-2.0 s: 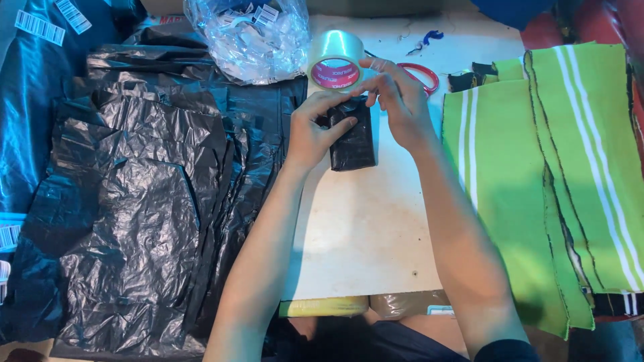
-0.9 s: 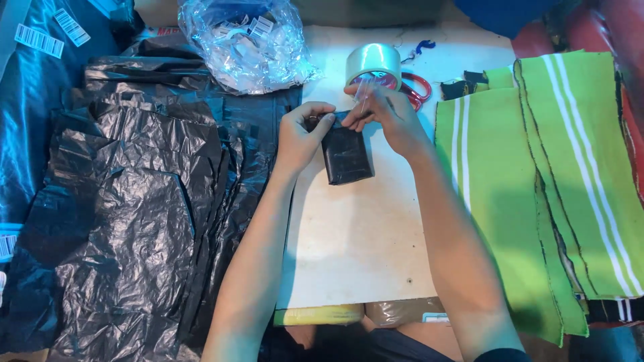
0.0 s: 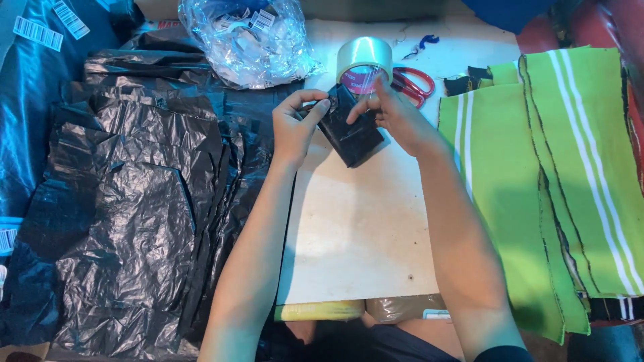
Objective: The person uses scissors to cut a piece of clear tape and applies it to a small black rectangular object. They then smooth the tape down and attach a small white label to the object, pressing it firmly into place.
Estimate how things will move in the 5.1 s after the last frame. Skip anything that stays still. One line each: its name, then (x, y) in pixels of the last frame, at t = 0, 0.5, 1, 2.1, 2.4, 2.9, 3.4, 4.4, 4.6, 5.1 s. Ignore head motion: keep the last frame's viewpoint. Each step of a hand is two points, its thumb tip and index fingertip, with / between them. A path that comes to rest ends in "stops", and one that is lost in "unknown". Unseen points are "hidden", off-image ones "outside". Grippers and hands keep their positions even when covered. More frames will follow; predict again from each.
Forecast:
small black wrapped package: (348, 128) (358, 136) (359, 140) (355, 135) stops
piece of clear tape: (374, 80) (372, 85) (359, 97) (359, 111) (357, 115) (357, 119) (346, 122) (347, 130) (339, 125) (338, 123)
left hand: (326, 103)/(326, 97) (332, 114)/(334, 96) (338, 122)/(339, 100) (331, 125)/(337, 116) (334, 127)/(338, 112) (335, 129)/(338, 116) (335, 127)/(338, 113) stops
right hand: (378, 73)/(348, 116) (385, 77)/(359, 126) (363, 92)/(356, 135) (367, 99)/(361, 92) (363, 104)/(359, 99) (364, 108)/(358, 106) (356, 113)/(350, 113) (335, 140)/(337, 129) (340, 137)/(338, 129) (346, 131)/(342, 129)

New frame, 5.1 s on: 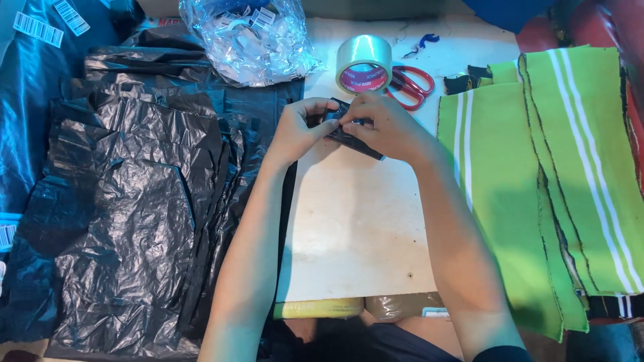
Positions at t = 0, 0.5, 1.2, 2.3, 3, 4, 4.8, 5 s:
small black wrapped package: (352, 132) (352, 130) (356, 140) (353, 142) (351, 108) (355, 126) (342, 125) (342, 123)
left hand: (336, 123)/(338, 107) (335, 127)/(339, 106) (331, 132)/(343, 108) (321, 122)/(341, 104) (339, 117)/(343, 85) (352, 138)/(350, 92) (309, 100)/(320, 82) (328, 109)/(327, 89)
right hand: (347, 127)/(343, 125) (349, 147)/(348, 120) (344, 115)/(354, 114) (357, 140)/(350, 118) (357, 87)/(368, 61) (349, 157)/(353, 103) (335, 148)/(347, 95) (332, 147)/(366, 86)

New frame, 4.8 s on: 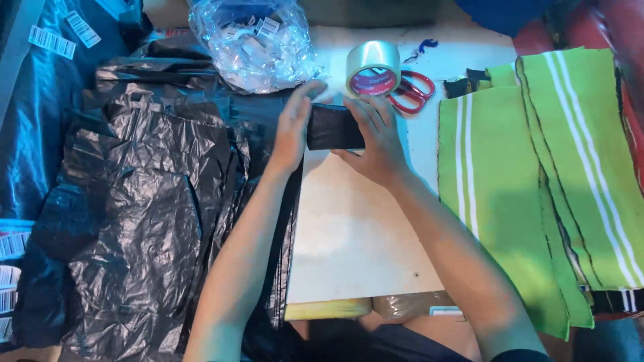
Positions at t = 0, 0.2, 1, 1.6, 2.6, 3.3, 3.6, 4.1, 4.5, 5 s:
left hand: (309, 103)/(320, 86) (328, 113)/(327, 92) (317, 103)/(320, 76) (319, 106)/(328, 92) (310, 101)/(318, 98) (315, 101)/(320, 93) (315, 100)/(321, 104) (310, 96)/(320, 83) (343, 145)/(338, 101) (341, 136)/(336, 105)
right hand: (335, 151)/(346, 99) (332, 150)/(365, 90) (359, 124)/(372, 93) (375, 106)/(369, 98) (342, 140)/(342, 105) (346, 136)/(348, 96) (344, 140)/(345, 98) (344, 141)/(345, 96) (346, 152)/(348, 103) (354, 126)/(355, 94)

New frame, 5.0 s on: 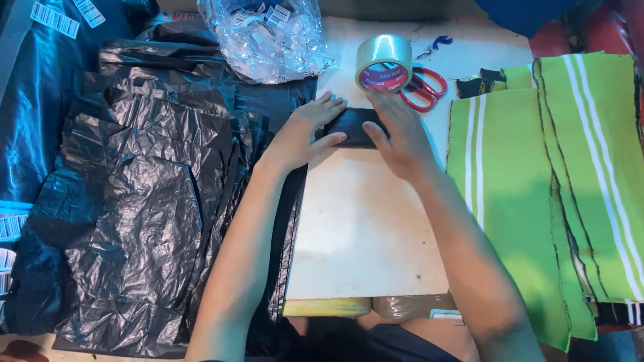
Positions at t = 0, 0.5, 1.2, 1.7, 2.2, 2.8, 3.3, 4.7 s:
small white label: hidden hidden hidden hidden hidden (248, 11) (339, 68) (356, 114)
left hand: (350, 135)/(346, 103) (348, 139)/(345, 104) (308, 48)/(315, 26) (276, 52)/(273, 50) (274, 45)/(276, 39) (255, 5)/outside (323, 67)/(324, 54) (347, 111)/(354, 104)
right hand: (364, 125)/(365, 93) (352, 133)/(351, 107) (361, 126)/(368, 99) (362, 124)/(370, 97) (367, 122)/(371, 101) (369, 122)/(371, 105) (365, 124)/(372, 104) (358, 121)/(353, 121)

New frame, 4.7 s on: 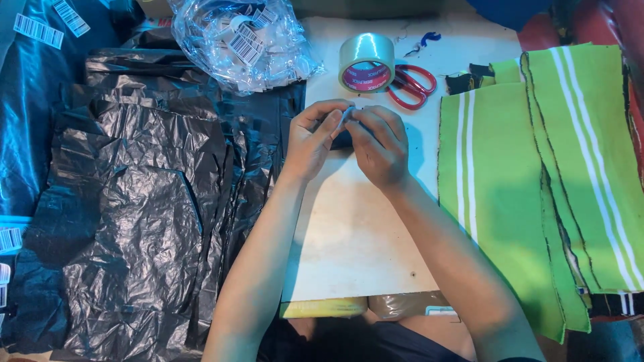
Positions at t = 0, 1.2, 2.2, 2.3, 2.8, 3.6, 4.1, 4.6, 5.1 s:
small white label: (346, 115) (349, 117) (348, 117) (348, 114) (356, 113) (354, 108) (362, 110) stops
left hand: (337, 112)/(344, 104) (338, 111)/(345, 104) (331, 107)/(342, 99) (322, 104)/(338, 89) (339, 111)/(345, 92) (346, 112)/(350, 102) (359, 124)/(361, 109) stops
right hand: (349, 122)/(344, 122) (354, 126)/(352, 114) (358, 120)/(362, 117) (361, 118)/(364, 114) (366, 116)/(365, 107) (362, 111)/(368, 102) (366, 112)/(363, 106) (363, 113)/(362, 110) (363, 114)/(360, 115)

